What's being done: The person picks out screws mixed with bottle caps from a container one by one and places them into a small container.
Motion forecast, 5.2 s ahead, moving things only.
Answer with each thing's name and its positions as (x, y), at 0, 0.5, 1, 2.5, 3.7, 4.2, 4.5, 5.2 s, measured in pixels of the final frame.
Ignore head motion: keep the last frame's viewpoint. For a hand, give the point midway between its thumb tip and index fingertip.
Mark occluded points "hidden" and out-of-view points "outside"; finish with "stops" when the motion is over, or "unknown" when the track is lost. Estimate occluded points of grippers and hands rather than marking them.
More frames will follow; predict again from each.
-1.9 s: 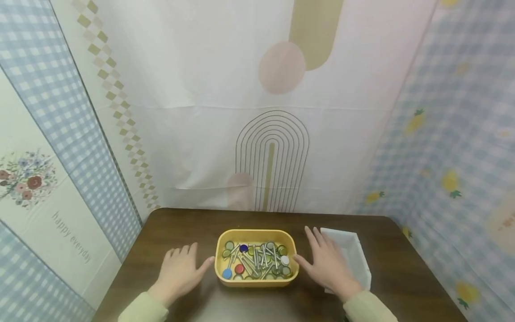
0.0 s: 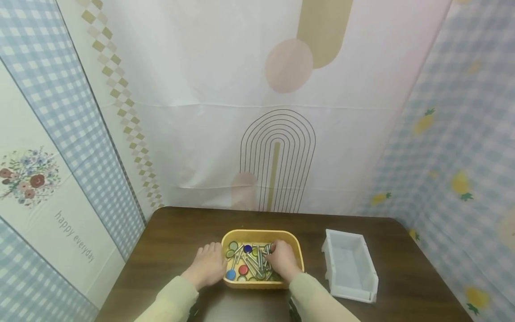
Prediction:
long silver screw: hidden (266, 252) (280, 247) (340, 249) (336, 262) hidden hidden hidden
right hand: (271, 255) (270, 253) (281, 246) (343, 250) (338, 263) (339, 263) (341, 259) (327, 237)

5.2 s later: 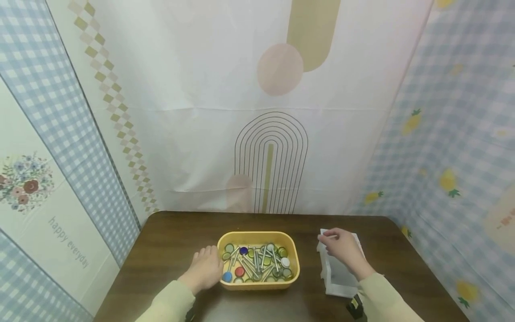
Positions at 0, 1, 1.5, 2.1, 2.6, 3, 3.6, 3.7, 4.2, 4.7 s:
long silver screw: hidden hidden hidden hidden hidden hidden (270, 254) (273, 252) (290, 248) (319, 242)
right hand: (322, 236) (276, 248) (274, 255) (276, 257) (274, 258) (274, 261) (279, 259) (279, 258) (290, 249) (318, 242)

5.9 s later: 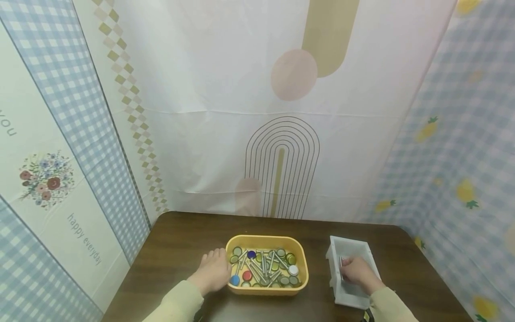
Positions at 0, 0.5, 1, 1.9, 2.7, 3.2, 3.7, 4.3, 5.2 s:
long silver screw: hidden hidden hidden hidden hidden hidden (269, 265) (282, 253) (285, 255)
right hand: (345, 272) (342, 269) (342, 263) (310, 242) (278, 256) (275, 260) (276, 262) (284, 253) (287, 253)

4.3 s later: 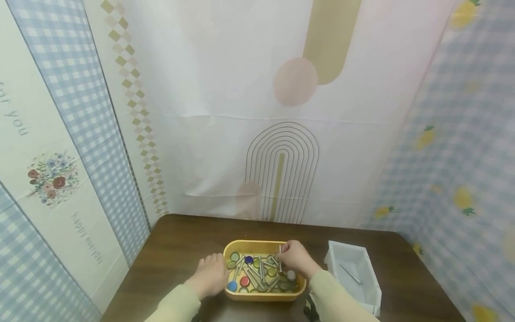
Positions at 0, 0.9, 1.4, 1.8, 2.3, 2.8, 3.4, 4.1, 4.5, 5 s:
long silver screw: (280, 258) (283, 259) (282, 261) (282, 262) (282, 259) (307, 249) (339, 254) (340, 272) hidden hidden
right hand: (282, 257) (285, 257) (283, 260) (283, 261) (283, 258) (307, 247) (340, 251) (344, 272) stops

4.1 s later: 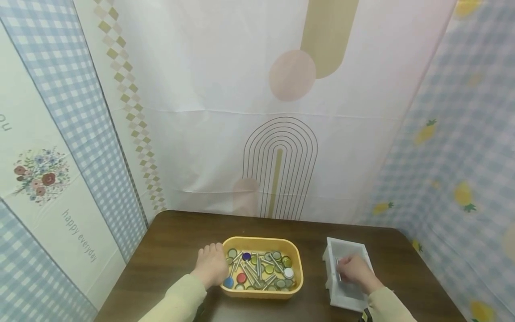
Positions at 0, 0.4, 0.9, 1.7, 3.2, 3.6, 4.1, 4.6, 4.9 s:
right hand: (341, 270) (340, 272) (338, 271) (339, 270) (280, 249) (274, 259) (276, 262) (280, 264) (281, 264)

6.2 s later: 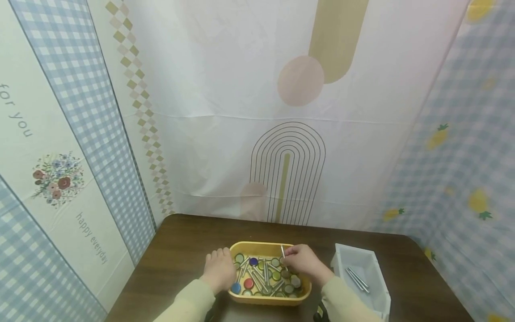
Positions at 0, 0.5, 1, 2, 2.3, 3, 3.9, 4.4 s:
long silver screw: (284, 257) (296, 254) (313, 252) (349, 260) (346, 271) hidden hidden (353, 281)
right hand: (284, 260) (295, 255) (313, 252) (349, 260) (349, 274) (348, 280) (347, 277) (342, 251)

